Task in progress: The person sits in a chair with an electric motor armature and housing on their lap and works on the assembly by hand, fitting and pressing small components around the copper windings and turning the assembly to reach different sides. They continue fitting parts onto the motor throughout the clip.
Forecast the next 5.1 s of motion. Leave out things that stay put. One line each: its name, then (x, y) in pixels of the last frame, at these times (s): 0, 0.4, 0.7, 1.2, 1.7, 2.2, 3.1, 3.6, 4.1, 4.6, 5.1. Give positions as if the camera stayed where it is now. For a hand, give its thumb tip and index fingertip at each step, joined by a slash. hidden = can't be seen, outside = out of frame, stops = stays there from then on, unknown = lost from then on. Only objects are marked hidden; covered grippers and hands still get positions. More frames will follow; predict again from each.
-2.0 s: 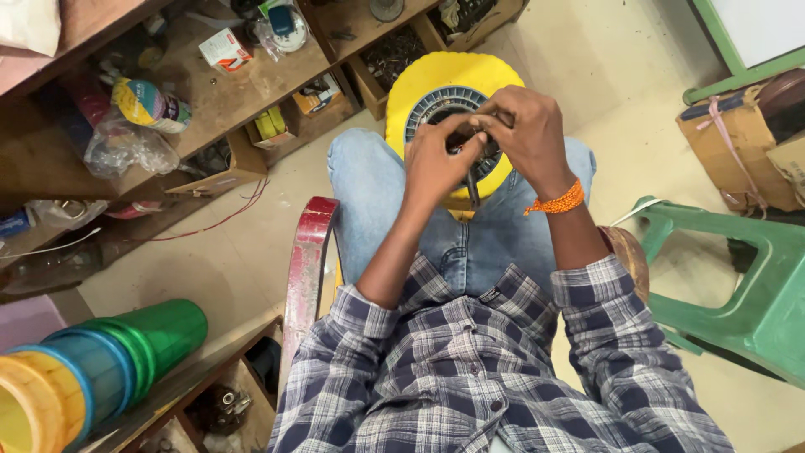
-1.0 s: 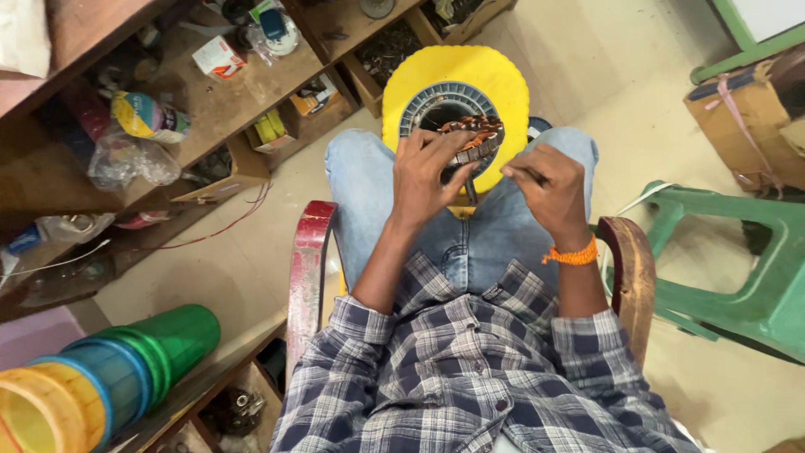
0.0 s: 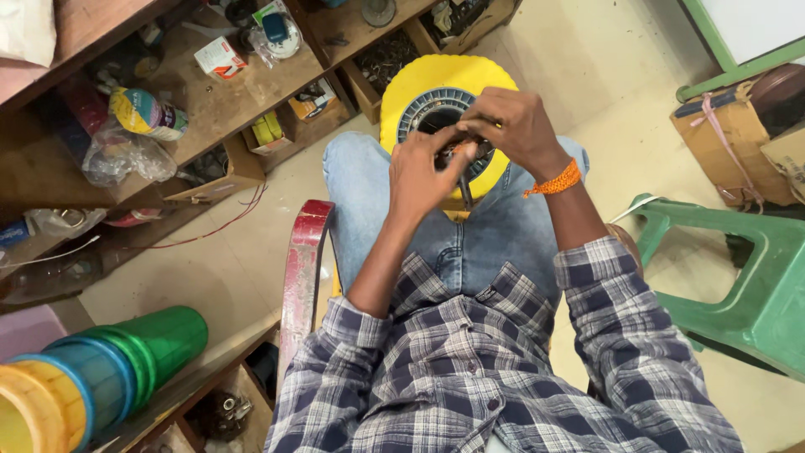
thin dark hand tool: (488, 122) (482, 120) (489, 112) (488, 188) (530, 173) (498, 136) (486, 191) (505, 191) (504, 140) (499, 120) (484, 190)
left hand: (468, 155)/(458, 134) (457, 136)/(462, 128) (467, 130)/(474, 127) (444, 149)/(455, 140) (474, 172)/(465, 138) (478, 167)/(466, 136) (440, 153)/(449, 144) (467, 175)/(455, 149) (471, 171)/(460, 141) (473, 132)/(482, 120) (438, 150)/(452, 144)
right hand: (463, 122)/(471, 120) (461, 116)/(473, 114) (461, 107)/(474, 105) (464, 181)/(472, 182) (510, 166)/(515, 164) (470, 133)/(483, 129) (465, 178)/(460, 179) (489, 183)/(487, 180) (486, 135)/(487, 129) (474, 119)/(486, 113) (462, 181)/(469, 184)

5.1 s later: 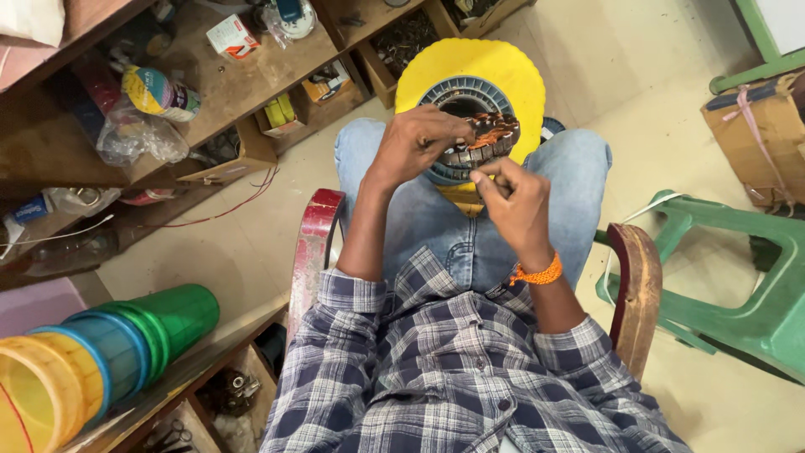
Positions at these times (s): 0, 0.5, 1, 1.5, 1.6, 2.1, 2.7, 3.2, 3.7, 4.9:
thin dark hand tool: (499, 184) (535, 180) (534, 147) (535, 145) (535, 143) (543, 144) (549, 137) (560, 137) (525, 114) (527, 196)
left hand: (454, 140)/(468, 135) (481, 172)/(478, 132) (496, 167)/(484, 136) (501, 163)/(489, 134) (502, 162)/(489, 133) (508, 158)/(489, 129) (503, 159)/(485, 129) (505, 159)/(486, 130) (506, 161)/(488, 129) (486, 174)/(481, 136)
right hand: (477, 174)/(484, 176) (516, 167)/(520, 169) (504, 144)/(517, 140) (505, 148)/(523, 144) (504, 146)/(521, 141) (514, 150)/(531, 143) (518, 144)/(533, 138) (532, 147)/(548, 137) (498, 121)/(514, 114) (508, 184)/(510, 188)

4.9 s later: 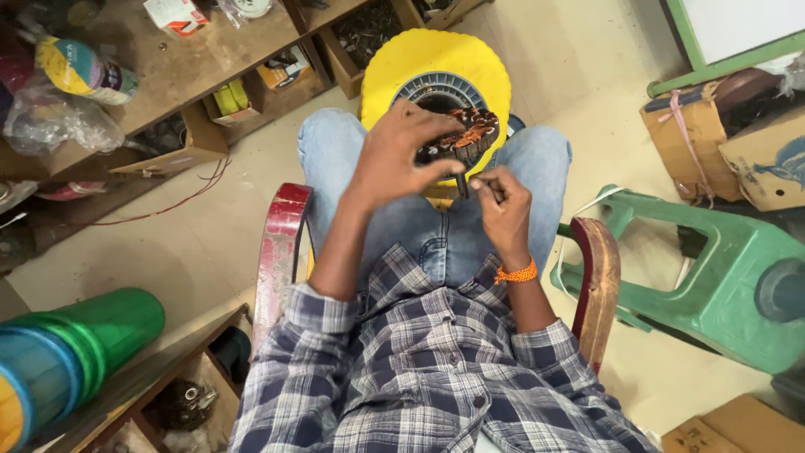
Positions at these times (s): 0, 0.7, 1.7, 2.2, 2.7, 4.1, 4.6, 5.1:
copper-wound motor armature with shaft: (459, 137) (446, 140) (447, 133) (455, 125) (442, 135) (444, 133) (450, 122) (443, 129)
thin dark hand tool: (493, 190) (496, 130) (494, 109) hidden hidden hidden hidden hidden
left hand: (457, 168)/(452, 130) (463, 163)/(458, 135) (463, 107)/(469, 99) (454, 103)/(459, 96) (454, 104)/(460, 97) (454, 106)/(463, 101) (467, 95)/(476, 91) (458, 101)/(469, 90)
right hand: (475, 179)/(477, 182) (480, 133)/(481, 128) (473, 104)/(483, 87) unknown

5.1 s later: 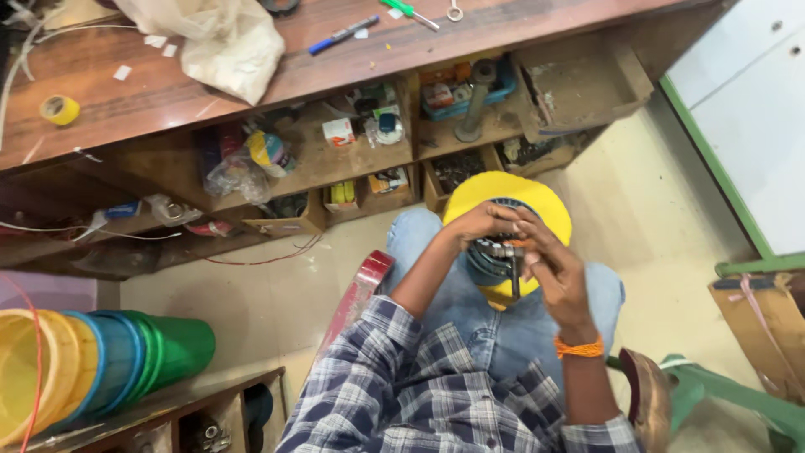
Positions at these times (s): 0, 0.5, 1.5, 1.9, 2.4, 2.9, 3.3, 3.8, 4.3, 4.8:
thin dark hand tool: hidden hidden hidden (531, 257) (512, 295) (553, 277) (532, 242) (532, 255) (521, 302) (556, 264)
left hand: (525, 230)/(535, 224) (520, 225)/(527, 225) (511, 226)/(519, 226) (497, 234)/(501, 235) (491, 246)/(499, 240) (505, 270)/(504, 239) (511, 269)/(509, 240) (503, 244)/(510, 239) (501, 264)/(503, 243) (512, 268)/(503, 243)
right hand: (534, 256)/(528, 223) (478, 342)/(423, 268) (520, 224)/(522, 220) (517, 251)/(522, 250) (501, 283)/(503, 285) (537, 269)/(541, 267) (517, 235)/(522, 233) (511, 244)/(521, 243) (509, 288)/(511, 293) (537, 255)/(542, 253)

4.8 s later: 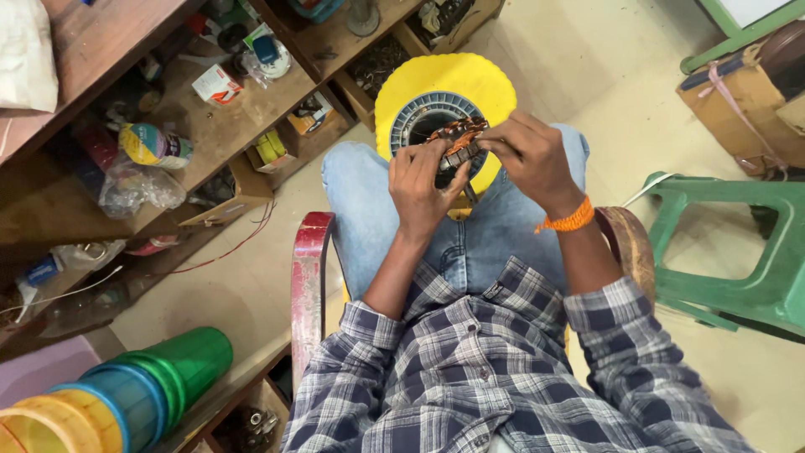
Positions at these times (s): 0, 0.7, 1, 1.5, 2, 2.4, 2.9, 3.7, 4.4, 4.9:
thin dark hand tool: (506, 143) (479, 141) (488, 183) (537, 158) (482, 119) (485, 142) (488, 182) (521, 177) (501, 126) (491, 144)
left hand: (464, 165)/(444, 142) (447, 138)/(452, 127) (440, 150)/(445, 139) (464, 169)/(451, 139) (465, 161)/(450, 134) (448, 147)/(452, 136) (448, 152)/(451, 141) (476, 169)/(465, 130) (476, 166)/(471, 129) (461, 138)/(465, 131)
right hand: (483, 142)/(487, 137) (453, 139)/(462, 135) (462, 178)/(469, 177) (508, 155)/(514, 151) (460, 124)/(462, 118) (460, 142)/(468, 137) (465, 178)/(470, 180) (500, 170)/(496, 168) (475, 124)/(477, 120) (465, 144)/(475, 138)

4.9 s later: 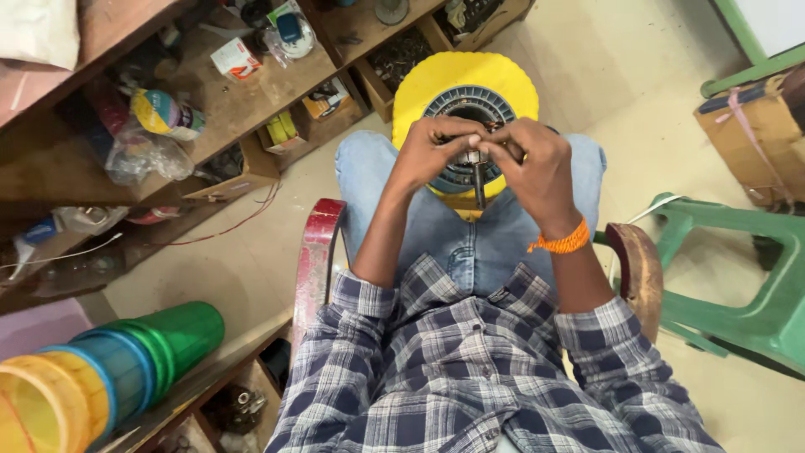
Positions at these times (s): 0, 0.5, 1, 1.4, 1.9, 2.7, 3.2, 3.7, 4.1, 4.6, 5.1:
thin dark hand tool: (511, 148) (496, 180) (524, 164) (526, 168) (528, 180) (538, 180) (544, 187) (519, 130) (513, 139) (499, 184) (520, 186)
left hand: (479, 139)/(484, 133) (460, 138)/(470, 133) (496, 160)/(487, 128) (492, 155)/(486, 126) (488, 164)/(486, 136) (488, 173)/(480, 142) (488, 169)/(483, 141) (491, 161)/(482, 132) (479, 138)/(486, 127) (462, 146)/(471, 138) (483, 181)/(480, 140)
right hand: (484, 146)/(495, 141) (479, 173)/(484, 175) (508, 159)/(511, 154) (508, 163)/(511, 159) (509, 172)/(515, 173) (516, 175)/(520, 172) (518, 178)/(520, 175) (494, 126)/(499, 122) (482, 134)/(497, 132) (477, 176)/(480, 179) (499, 179)/(497, 174)

